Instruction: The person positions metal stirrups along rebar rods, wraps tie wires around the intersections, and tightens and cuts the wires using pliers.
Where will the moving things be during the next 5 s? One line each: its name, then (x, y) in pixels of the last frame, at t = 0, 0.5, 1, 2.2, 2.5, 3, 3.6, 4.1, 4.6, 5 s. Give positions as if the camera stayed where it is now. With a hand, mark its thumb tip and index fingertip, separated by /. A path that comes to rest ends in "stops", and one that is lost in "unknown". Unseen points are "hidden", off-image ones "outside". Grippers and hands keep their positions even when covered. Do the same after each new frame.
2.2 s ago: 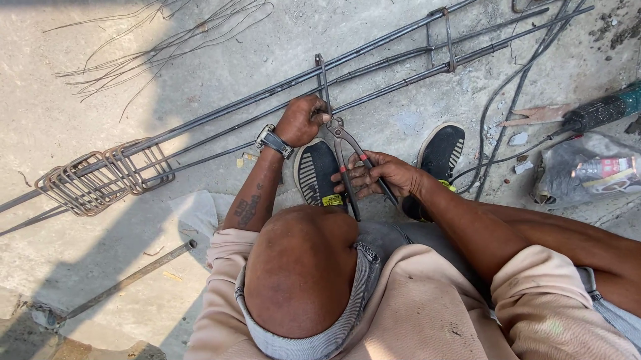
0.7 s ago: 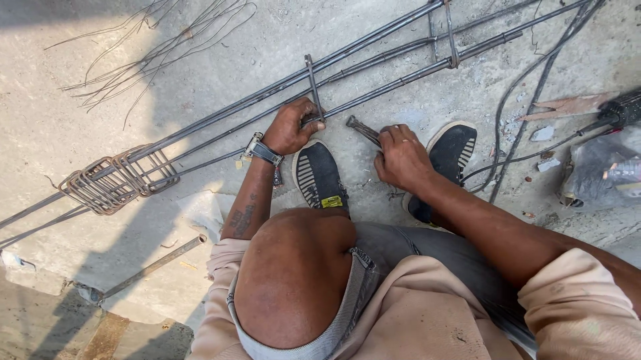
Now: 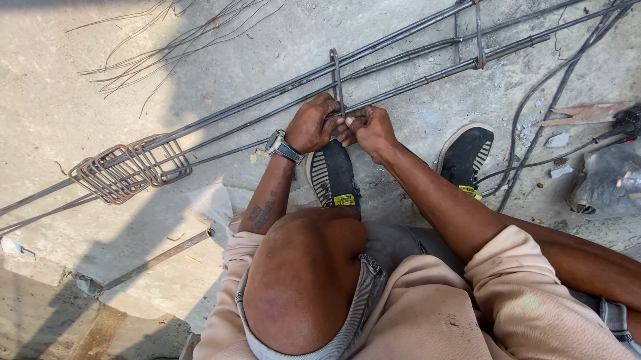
black pliers with red bands: (398, 147) (400, 151) (400, 151) (393, 146) (387, 138) (376, 160) (378, 158) (382, 156) stops
left hand: (337, 122)/(339, 109) (351, 117)/(338, 115) (354, 108)/(341, 111) (346, 117)/(349, 106) (342, 113)/(342, 104) (339, 115)/(343, 106) (343, 118)/(346, 105) stops
right hand: (346, 119)/(344, 120) (346, 122)/(345, 123) (350, 117)/(351, 126) (368, 145)/(379, 131) (389, 158)/(391, 146) (379, 181)/(364, 165) (379, 175)/(374, 167) (381, 173)/(366, 166) (383, 174)/(377, 167) (383, 165)/(372, 159)

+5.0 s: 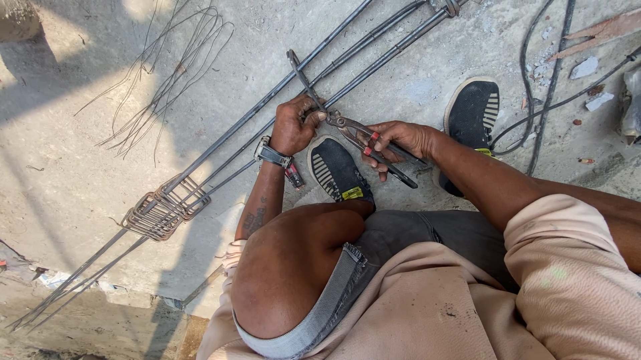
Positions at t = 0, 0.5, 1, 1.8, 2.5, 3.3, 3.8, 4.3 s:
black pliers with red bands: (369, 141) (360, 130) (359, 127) (360, 146) (361, 141) (364, 139) stops
left hand: (325, 114)/(324, 106) (322, 111)/(323, 102) (323, 111)/(321, 106) (328, 96)/(319, 110) (323, 89)/(316, 109) stops
right hand: (377, 148)/(364, 145) (373, 143)/(376, 135) (370, 141)/(379, 131) (364, 166)/(360, 156) (372, 151)/(360, 149) (376, 147)/(372, 148) stops

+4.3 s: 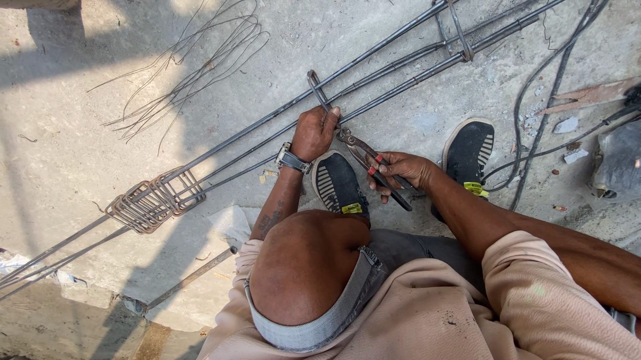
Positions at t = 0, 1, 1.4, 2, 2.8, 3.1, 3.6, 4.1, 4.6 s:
black pliers with red bands: (371, 160) (372, 157) (373, 147) (379, 143) (382, 136) (389, 165) (367, 163) (391, 154) (475, 83)
rebar rod cage with stirrups: (286, 123) (286, 120) (286, 125) (287, 123) (288, 121) (285, 121) (285, 122) (294, 117) (245, 174)
left hand: (338, 109)/(329, 128) (339, 110)/(330, 126) (343, 111)/(334, 126) (345, 111)/(335, 123) (345, 110)/(338, 122) (345, 111)/(339, 121) (344, 108)/(336, 117) (347, 110)/(337, 117) (209, 167)/(209, 172)
right hand: (379, 168)/(372, 170) (360, 175)/(365, 178) (371, 170)/(376, 166) (375, 169)/(383, 166) (384, 163)/(381, 146) (372, 171)/(373, 173) (356, 165)/(349, 174) (385, 173)/(390, 169) (464, 122)/(483, 91)

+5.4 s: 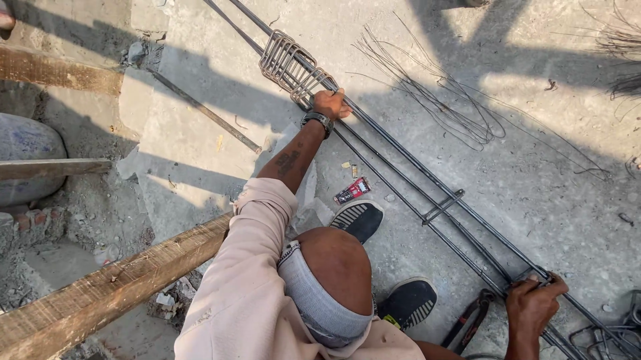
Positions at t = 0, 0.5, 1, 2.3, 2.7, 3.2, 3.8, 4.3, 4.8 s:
rebar rod cage with stirrups: (398, 170) (402, 154) (550, 276) (494, 242) (482, 233) (461, 258) stops
thin strand of tie wire: hidden hidden hidden (603, 152) (603, 152) (595, 173) (530, 282) (483, 246) (512, 255)
left hand: (343, 89)/(343, 100) (310, 80)/(309, 81) (475, 149)/(472, 129) (495, 259)/(507, 249) (478, 211)/(476, 204) (518, 197)/(511, 190) outside (581, 204)/(594, 203) (548, 161)/(558, 162)
right hand: (534, 274)/(555, 276) (564, 242)/(586, 236) (624, 337)/outside unknown

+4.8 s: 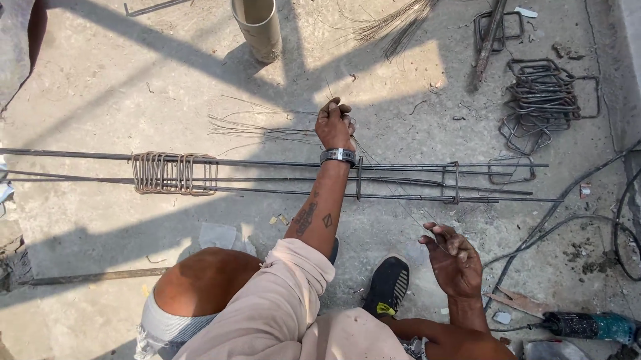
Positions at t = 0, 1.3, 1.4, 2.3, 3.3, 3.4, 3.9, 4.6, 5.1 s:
thin strand of tie wire: (383, 177) (367, 175) (368, 173) (423, 148) (410, 171) (417, 180) (405, 176) (392, 173) (400, 162)
left hand: (333, 103)/(338, 100) (334, 90)/(340, 90) (333, 87)/(339, 87) (426, 137)/(424, 129) (424, 148)/(421, 144) (415, 143)/(411, 140) (391, 122)/(389, 122) (374, 103)/(368, 98) (364, 90)/(362, 88)
right hand: (462, 254)/(450, 257) (401, 240)/(395, 237) (400, 238)/(395, 238) (438, 198)/(426, 202) (422, 214)/(412, 224) (434, 216)/(423, 224) (430, 221)/(420, 228) (438, 236)/(428, 242) (461, 237)/(449, 244)

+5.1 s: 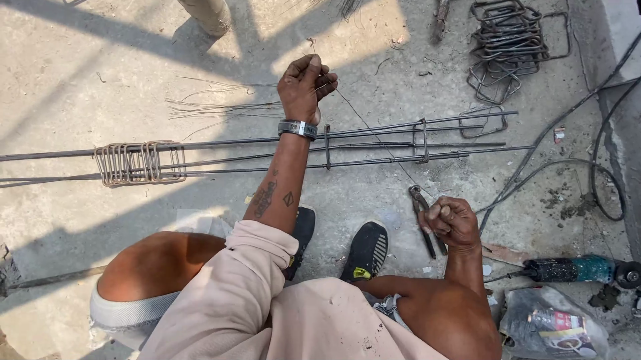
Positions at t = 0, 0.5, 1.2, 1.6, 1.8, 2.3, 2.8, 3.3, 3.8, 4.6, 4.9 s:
rebar rod cage with stirrups: (275, 155) (275, 155) (301, 157) (297, 151) (299, 148) (301, 142) (298, 141) (296, 138) (293, 140) (282, 139) (282, 141)
thin strand of tie wire: (373, 134) (398, 128) (380, 179) (361, 183) (360, 180) (351, 208) (346, 199) (351, 171) (382, 184) (349, 128) (347, 127)
left hand: (316, 60)/(316, 59) (367, 18)/(370, 27) (348, 130)/(342, 133) (351, 130)/(345, 134) (349, 127)/(347, 126) (353, 121)/(347, 121) (353, 125)/(345, 131) (350, 124)/(344, 126) (348, 126)/(345, 125) (344, 127)/(341, 126) (342, 128)/(342, 126)
right hand: (433, 201)/(421, 209) (443, 206)/(436, 208) (378, 145)/(370, 146) (356, 162)/(355, 161) (356, 161)/(354, 158) (353, 158)/(348, 157) (346, 146)/(339, 153) (341, 144)/(340, 154) (346, 143)/(352, 140) (349, 128)/(346, 123) (350, 126)/(351, 122)

